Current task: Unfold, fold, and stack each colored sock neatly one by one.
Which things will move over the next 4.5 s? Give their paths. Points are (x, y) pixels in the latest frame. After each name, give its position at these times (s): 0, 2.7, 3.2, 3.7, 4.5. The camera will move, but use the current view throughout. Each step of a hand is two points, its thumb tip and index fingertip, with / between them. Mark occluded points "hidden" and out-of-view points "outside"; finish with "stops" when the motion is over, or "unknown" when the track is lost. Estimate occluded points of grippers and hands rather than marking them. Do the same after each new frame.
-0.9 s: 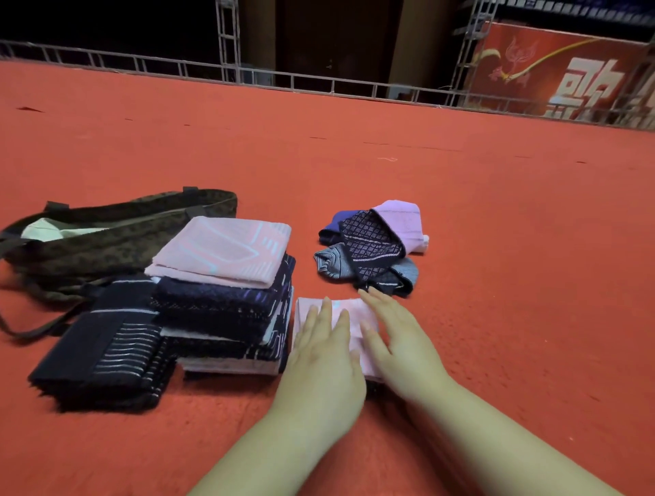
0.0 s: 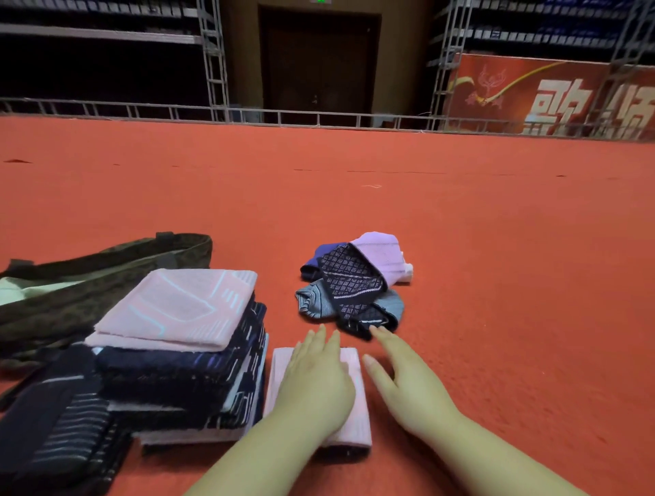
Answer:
black sock with lilac pattern and lining: (360, 270) outside outside outside outside
left hand: (339, 350)/(333, 313) (174, 437)/(184, 458) (236, 484)/(234, 453) outside outside

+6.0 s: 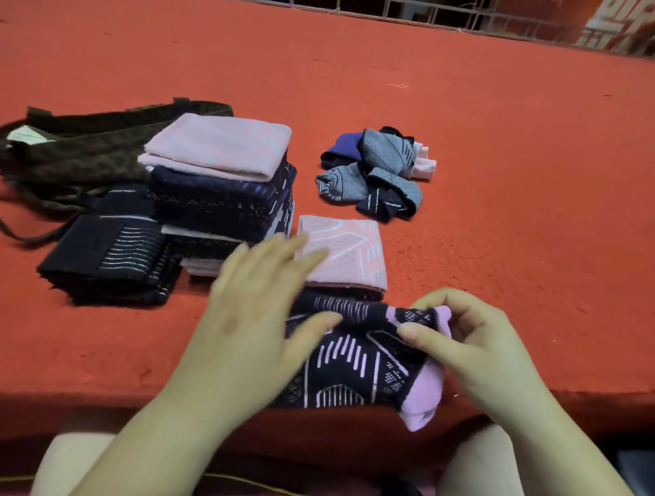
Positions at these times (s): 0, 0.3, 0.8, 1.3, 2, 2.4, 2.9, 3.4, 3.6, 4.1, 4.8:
black sock with lilac pattern and lining: (350, 358) (350, 370) (335, 362) (379, 353) (358, 358) (356, 361) (360, 359) (385, 356) (390, 351) (402, 376) (370, 364)
left hand: (335, 311)/(324, 257) (382, 321)/(362, 324) (354, 308)/(352, 307) (392, 353)/(387, 335) (373, 339)/(378, 337) (376, 330)/(387, 339) (380, 328)/(379, 340) (354, 321)/(385, 307) (353, 328)/(378, 320) (300, 317)/(304, 306) (320, 363)/(312, 307)
right hand: (393, 333)/(407, 324) (416, 313)/(422, 303) (445, 323)/(453, 309) (421, 301)/(433, 284) (417, 356)/(424, 341) (407, 350)/(420, 334) (463, 333)/(458, 300) (462, 321)/(473, 308) (472, 314)/(476, 307) (515, 294)/(515, 295) (402, 360)/(430, 303)

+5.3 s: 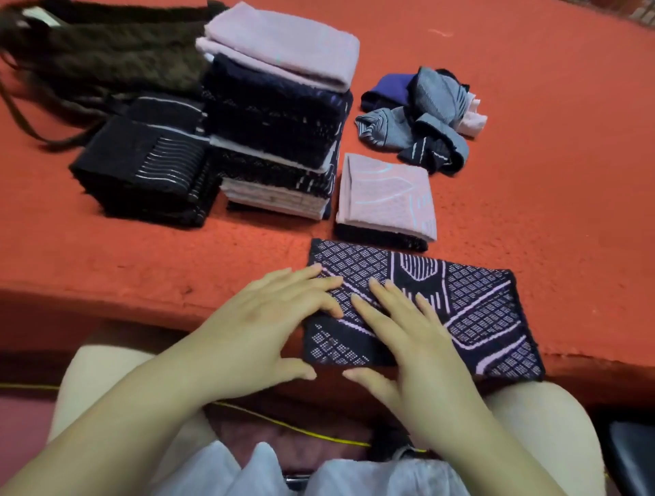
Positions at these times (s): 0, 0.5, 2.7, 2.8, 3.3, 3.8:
black sock with lilac pattern and lining: (425, 302) (417, 309) (451, 221) (447, 207) (401, 179) (412, 160)
left hand: (322, 384)/(344, 314) (326, 325)/(335, 293) (421, 198)/(431, 200) (420, 193)/(433, 182) (368, 195)/(376, 172) (429, 178)/(433, 154)
right hand: (342, 371)/(353, 294) (355, 339)/(334, 325) (486, 227)/(473, 220) (471, 215)/(500, 196) (421, 173)/(461, 128) (413, 180)/(438, 149)

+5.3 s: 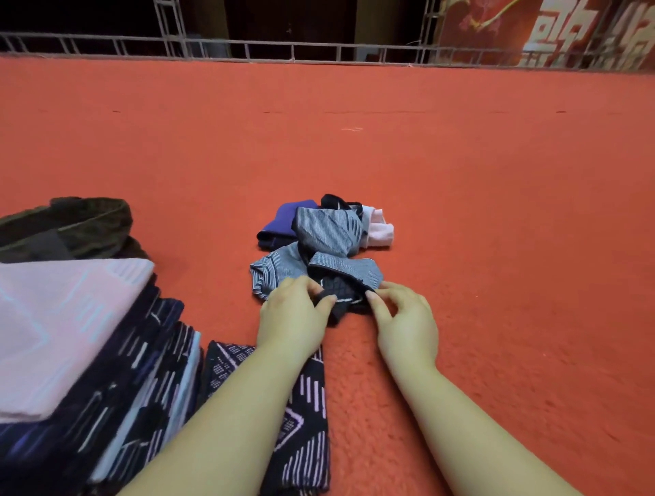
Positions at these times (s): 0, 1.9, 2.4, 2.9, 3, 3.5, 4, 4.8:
black sock with white pattern and gray lining: (344, 283) outside outside outside outside outside outside outside
right hand: (371, 292)/(371, 294) (528, 464)/outside (460, 477)/outside outside outside outside outside outside

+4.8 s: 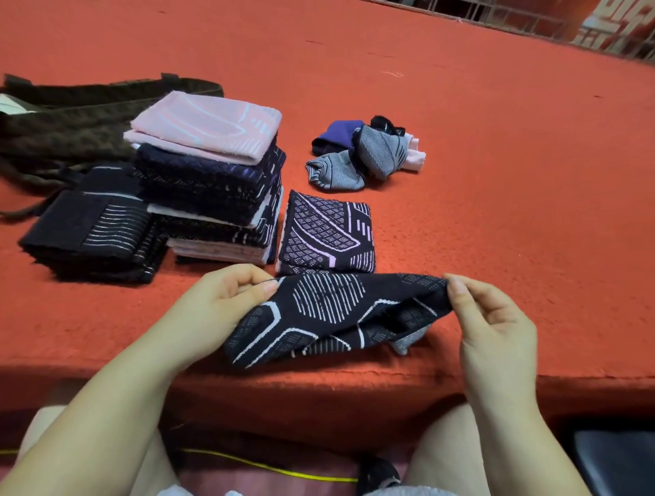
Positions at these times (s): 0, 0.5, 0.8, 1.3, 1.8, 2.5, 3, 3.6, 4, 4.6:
black sock with white pattern and gray lining: (338, 312) (355, 321) (358, 322) (339, 337) (337, 343) (344, 345) (342, 352) (335, 350) (336, 339) (330, 335)
left hand: (279, 285)/(286, 295) (295, 343)/(297, 291) (277, 284)/(297, 283) (265, 292)/(264, 266) (311, 339)/(293, 322) (320, 386)/(311, 342) (290, 373)/(299, 346) (240, 266)/(244, 280) (251, 271)/(254, 287) (241, 297)/(243, 272)
right hand: (450, 281)/(444, 279) (458, 281)/(453, 285) (468, 283)/(466, 284) (419, 286)/(433, 265) (355, 357)/(362, 292) (417, 362)/(417, 324) (329, 383)/(334, 361) (461, 309)/(459, 308) (466, 287)/(463, 296) (254, 413)/(280, 318)

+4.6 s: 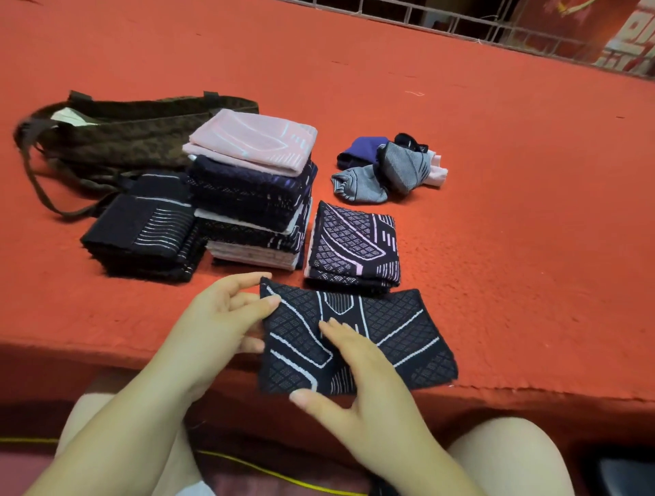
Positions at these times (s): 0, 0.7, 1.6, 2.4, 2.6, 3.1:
black sock with white pattern and gray lining: (358, 337) (389, 327) (402, 336) (430, 289) (403, 256) (365, 223)
left hand: (275, 298)/(277, 275) (357, 330)/(366, 310) (401, 368)/(401, 326) (447, 245)/(432, 253) (391, 214)/(392, 218) (356, 226)/(341, 167)
right hand: (291, 403)/(311, 319) (405, 332)/(413, 303) (423, 336)/(428, 327) (459, 278)/(448, 276) (430, 258)/(415, 267) (379, 218)/(400, 194)

